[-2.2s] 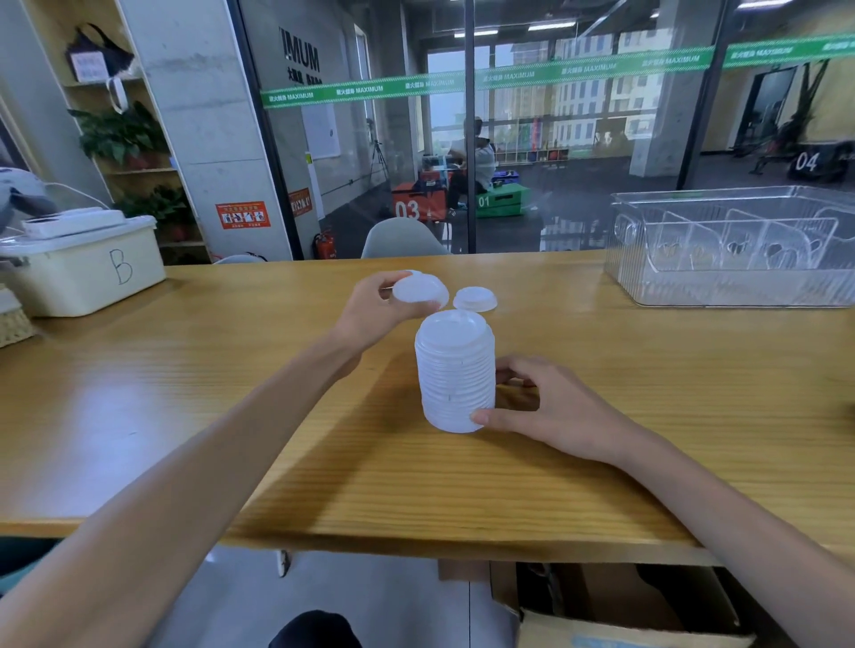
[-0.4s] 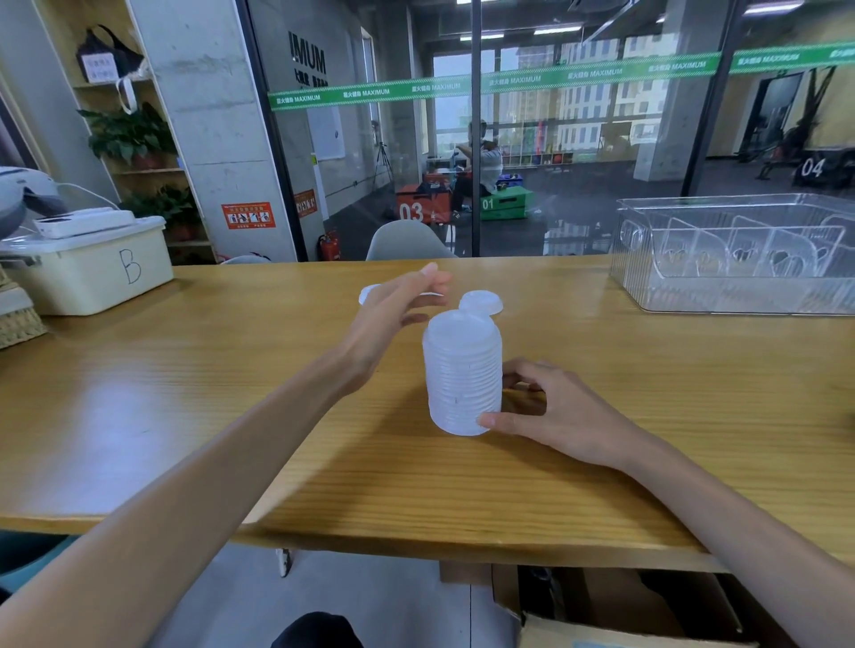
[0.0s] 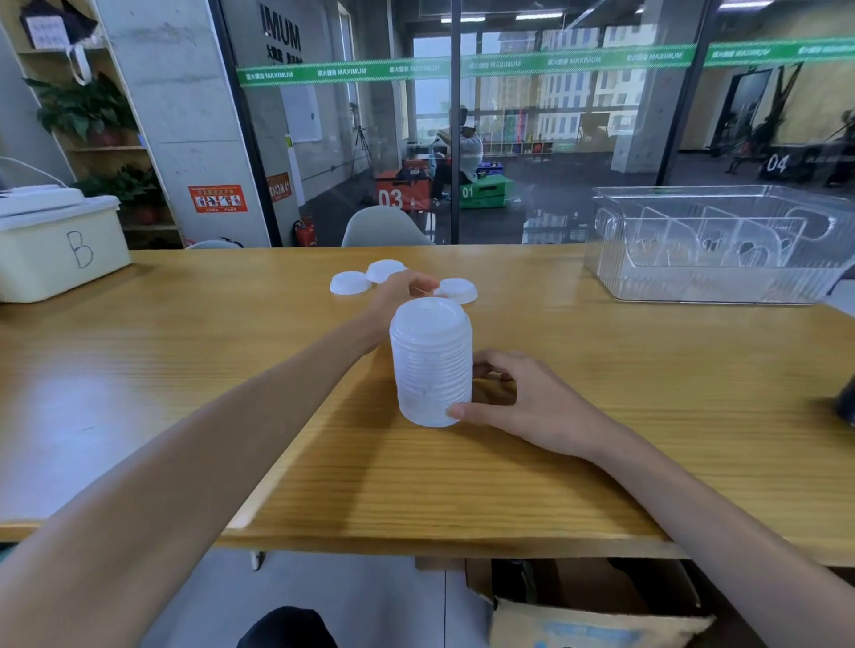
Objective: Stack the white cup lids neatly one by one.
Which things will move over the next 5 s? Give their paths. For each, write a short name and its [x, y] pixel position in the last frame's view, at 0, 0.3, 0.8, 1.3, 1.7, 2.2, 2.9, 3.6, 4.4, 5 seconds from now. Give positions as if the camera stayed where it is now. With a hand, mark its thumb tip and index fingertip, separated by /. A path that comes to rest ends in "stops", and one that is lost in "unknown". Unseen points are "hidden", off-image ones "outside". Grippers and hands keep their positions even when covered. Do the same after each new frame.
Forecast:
white cup lid: [457, 290] [457, 290] [459, 290] [442, 278] [427, 269] [425, 313] stops
white cup lid: [386, 270] [386, 270] [386, 270] [386, 270] [386, 270] [386, 270] [386, 270] [386, 270] [399, 273] [404, 271]

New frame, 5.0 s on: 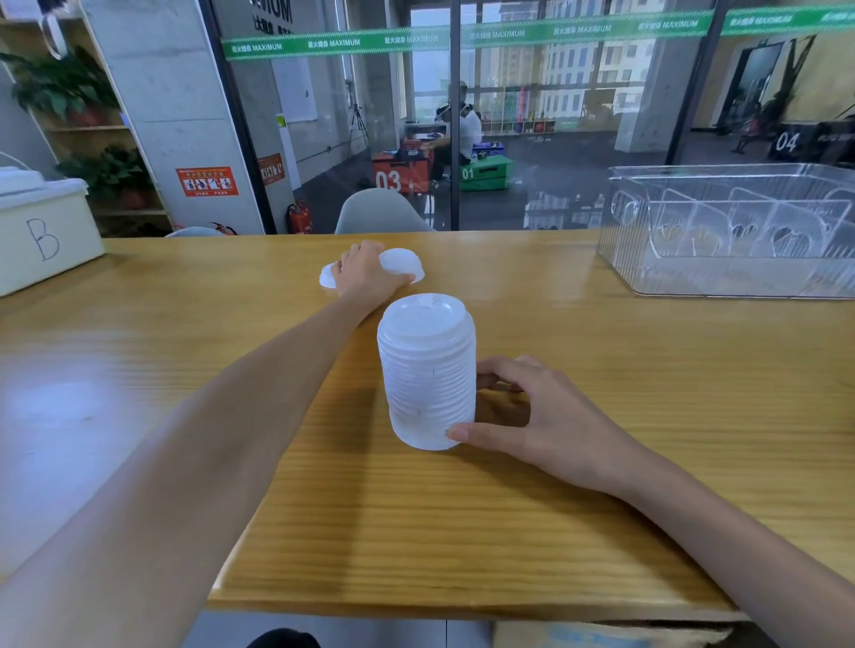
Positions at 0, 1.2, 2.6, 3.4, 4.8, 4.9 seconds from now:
white cup lid: [398, 262] [421, 312] [427, 311] [427, 311] hidden hidden
white cup lid: [413, 274] [413, 274] [413, 274] [407, 269] [423, 298] [421, 308]
left hand: [411, 275]/[382, 252] [397, 348]/[414, 291] [410, 279]/[389, 271] [419, 274]/[389, 285] [443, 313]/[426, 271] [444, 321]/[428, 282]

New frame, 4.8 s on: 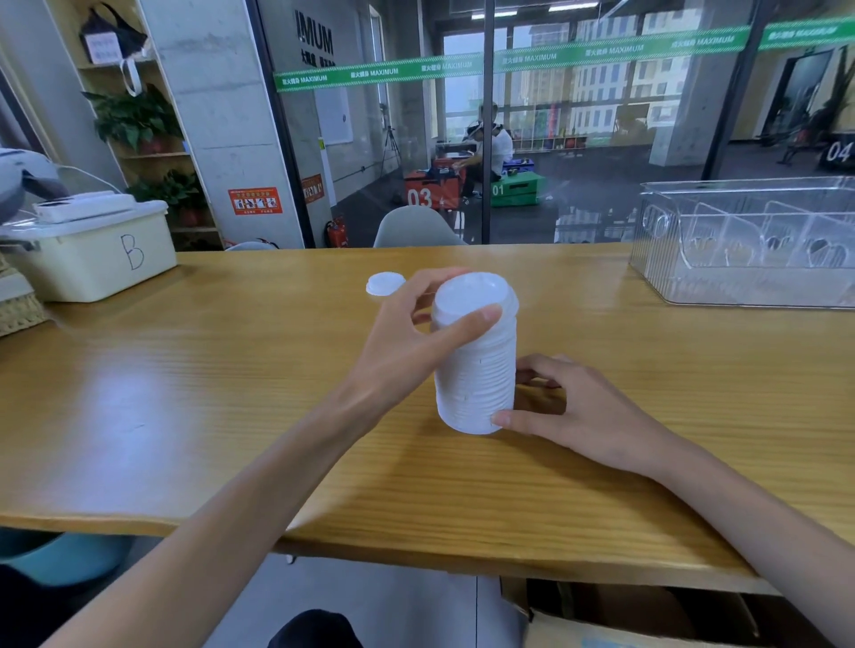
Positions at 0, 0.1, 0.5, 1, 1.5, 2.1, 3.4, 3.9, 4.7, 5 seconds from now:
white cup lid: [386, 283] [386, 283] [386, 283] [386, 283] [386, 283] [386, 283] [400, 278] [413, 238] [474, 301] [472, 303]
left hand: [490, 311]/[474, 276] [491, 318]/[476, 286] [491, 320]/[473, 288] [492, 324]/[474, 294] [413, 255]/[416, 278] [413, 284]/[353, 284] [409, 279]/[375, 267] [398, 242]/[397, 226] [455, 313]/[461, 280] [452, 316]/[458, 286]

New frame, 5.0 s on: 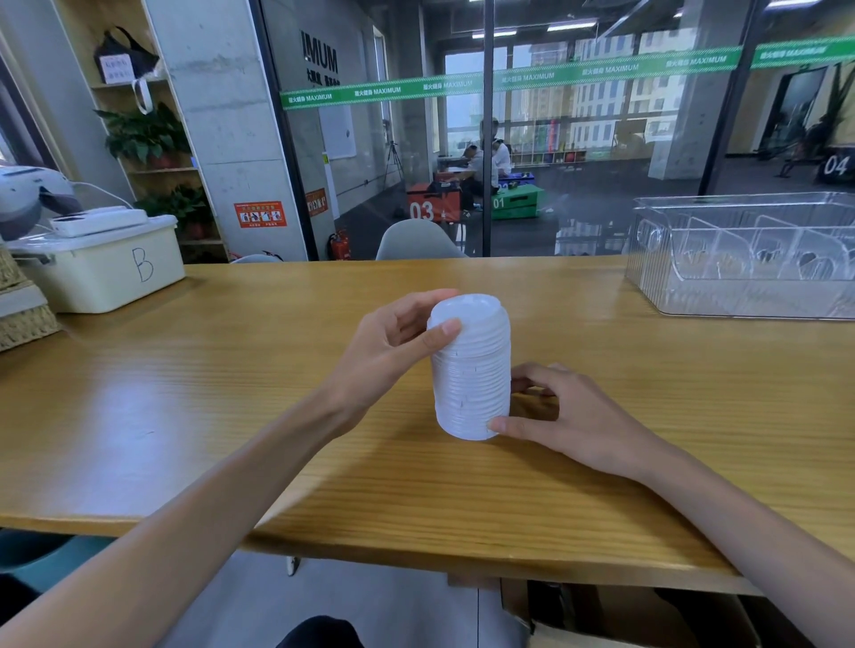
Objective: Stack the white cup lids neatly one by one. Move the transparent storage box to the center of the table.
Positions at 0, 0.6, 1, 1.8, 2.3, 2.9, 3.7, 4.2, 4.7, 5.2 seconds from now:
stack of white cup lids: [470, 370] [470, 370] [470, 370] [470, 370] [482, 352] [687, 309] [825, 389] [840, 390] stops
white cup lid: [468, 314] [466, 317] [467, 320] [469, 318] [481, 298] [700, 242] [841, 327] outside stops
left hand: [450, 326]/[457, 298] [465, 327]/[469, 306] [468, 337]/[474, 310] [459, 437]/[458, 373] [472, 416]/[469, 363] [664, 381]/[651, 327] [826, 468]/[769, 390] [765, 363]/[740, 305] [797, 243]/[766, 215] [725, 273]/[675, 259]
right hand: [495, 427]/[493, 386] [496, 427]/[494, 387] [494, 428]/[495, 388] [492, 432]/[493, 385] [507, 409]/[503, 373] [719, 377]/[711, 328] [854, 459]/[840, 407] outside outside outside

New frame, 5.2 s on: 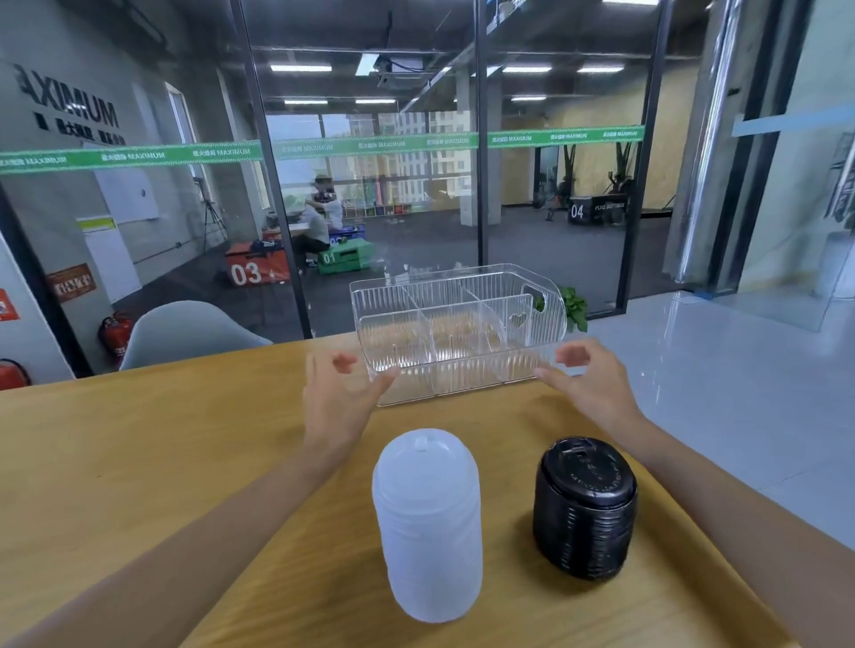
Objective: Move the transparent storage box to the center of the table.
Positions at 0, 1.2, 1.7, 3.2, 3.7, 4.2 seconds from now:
transparent storage box: [458, 333] [455, 344] [429, 331] outside outside outside
left hand: [395, 369]/[354, 358] [407, 409]/[359, 362] [368, 393]/[322, 329] outside outside outside
right hand: [533, 374]/[555, 358] [514, 388]/[544, 347] [504, 376]/[528, 334] [15, 580]/[153, 437] [28, 636]/[155, 474] [40, 643]/[173, 498]

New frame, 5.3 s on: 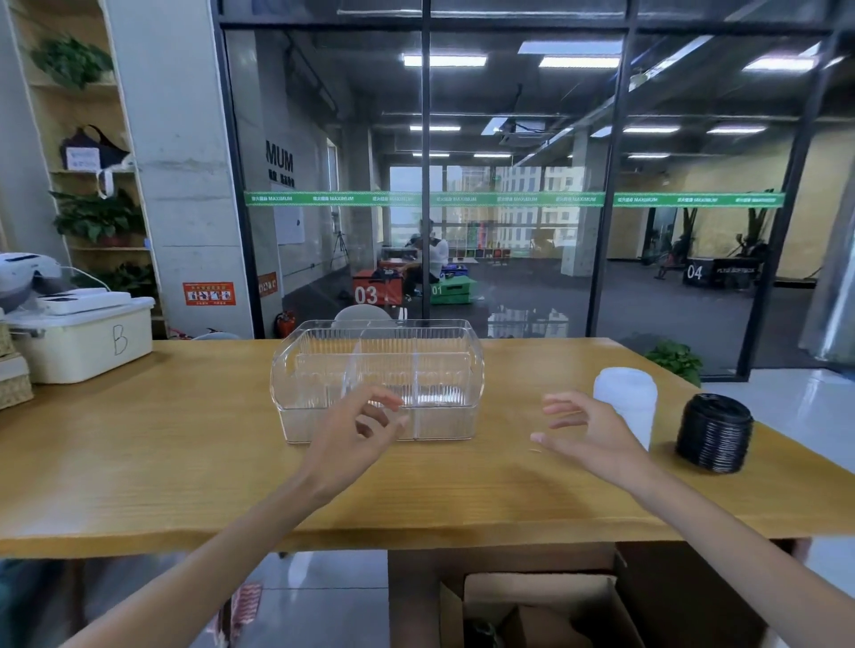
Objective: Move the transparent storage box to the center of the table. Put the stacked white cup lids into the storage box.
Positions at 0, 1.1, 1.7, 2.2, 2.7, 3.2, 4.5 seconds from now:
stack of white cup lids: [625, 405] [624, 416] [588, 348] [428, 303] [323, 322] [313, 350] [314, 391]
white cup lid: [625, 378] [627, 379] [592, 305] [432, 261] [324, 283] [312, 316] [312, 359]
left hand: [405, 420]/[402, 406] [630, 471]/[597, 427] [575, 390]/[564, 361] [421, 335]/[400, 311] [316, 352]/[292, 329] [312, 393]/[285, 341] [306, 400]/[286, 340]
right hand: [530, 440]/[540, 404] [611, 442]/[648, 408] [576, 375]/[604, 341] [416, 329]/[442, 298] [309, 340]/[333, 311] [310, 371]/[309, 333] [319, 401]/[311, 352]

